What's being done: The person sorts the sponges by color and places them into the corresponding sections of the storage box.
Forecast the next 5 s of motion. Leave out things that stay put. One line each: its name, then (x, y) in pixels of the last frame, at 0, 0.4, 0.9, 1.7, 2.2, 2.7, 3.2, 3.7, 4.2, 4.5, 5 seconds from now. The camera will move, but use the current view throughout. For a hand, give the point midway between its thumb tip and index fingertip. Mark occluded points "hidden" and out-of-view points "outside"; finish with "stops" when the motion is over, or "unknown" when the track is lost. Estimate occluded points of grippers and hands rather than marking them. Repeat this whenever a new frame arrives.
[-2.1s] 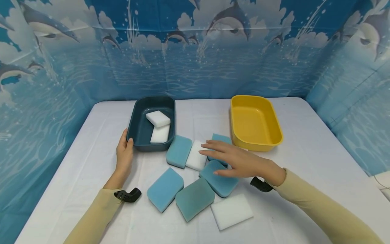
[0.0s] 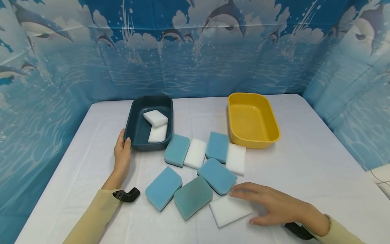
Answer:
white sponge: (231, 209) (231, 209) (233, 211) (236, 203) (230, 189) (217, 172) (206, 162) (199, 153) (193, 144) (188, 139) (181, 133)
right hand: (245, 208) (243, 210) (244, 210) (248, 202) (243, 188) (231, 170) (220, 162) (213, 153) (207, 144) (202, 139) (194, 133)

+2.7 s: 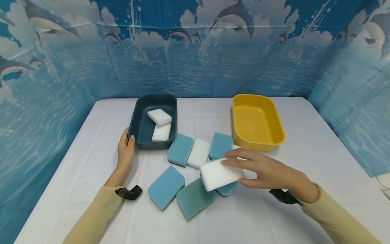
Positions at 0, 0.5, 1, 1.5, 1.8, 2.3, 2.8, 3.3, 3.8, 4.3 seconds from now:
white sponge: (222, 174) (211, 164) (204, 154) (198, 145) (194, 140) (186, 133) (183, 130) (180, 128) (173, 120) (163, 119)
right hand: (235, 172) (225, 163) (218, 155) (212, 145) (208, 140) (199, 134) (194, 130) (191, 127) (184, 121) (174, 119)

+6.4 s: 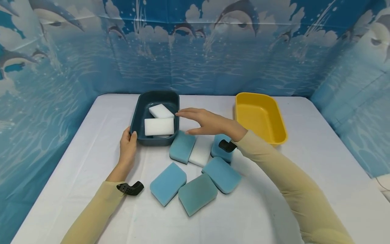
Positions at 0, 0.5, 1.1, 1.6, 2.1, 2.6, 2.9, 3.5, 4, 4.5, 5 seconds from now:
white sponge: (240, 165) (240, 165) (240, 165) (240, 165) (240, 165) (240, 165) (244, 159) (246, 163) (252, 167) (251, 162) (243, 156)
right hand: (187, 124) (200, 129) (214, 139) (230, 146) (246, 157) (242, 158) (242, 159) (244, 163) (250, 165) (251, 162) (244, 158)

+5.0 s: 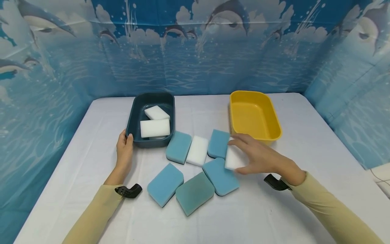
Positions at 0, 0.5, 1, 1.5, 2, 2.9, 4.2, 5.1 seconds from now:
white sponge: (235, 156) (222, 150) (207, 138) (190, 126) (179, 121) (162, 113) (157, 109) (157, 109)
right hand: (237, 157) (224, 151) (209, 140) (192, 127) (181, 121) (164, 114) (164, 104) (171, 111)

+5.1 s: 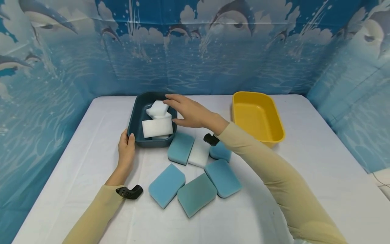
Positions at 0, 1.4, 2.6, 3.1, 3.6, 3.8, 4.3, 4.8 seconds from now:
white sponge: (199, 152) (199, 152) (199, 152) (199, 152) (199, 153) (199, 152) (200, 150) (197, 141)
right hand: (174, 112) (199, 137) (206, 152) (203, 154) (203, 153) (204, 152) (204, 150) (201, 141)

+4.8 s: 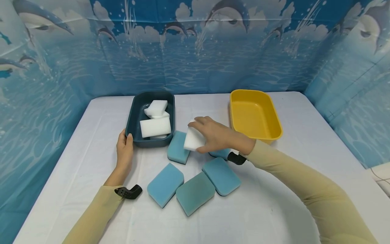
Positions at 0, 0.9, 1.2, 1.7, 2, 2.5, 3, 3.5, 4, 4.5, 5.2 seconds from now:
white sponge: (194, 138) (186, 130) (181, 126) (175, 122) (172, 120) (166, 116) (158, 117) (152, 114) (146, 111) stops
right hand: (198, 138) (189, 130) (185, 126) (179, 122) (176, 120) (170, 116) (162, 118) (156, 115) (154, 108) (157, 111) (166, 110)

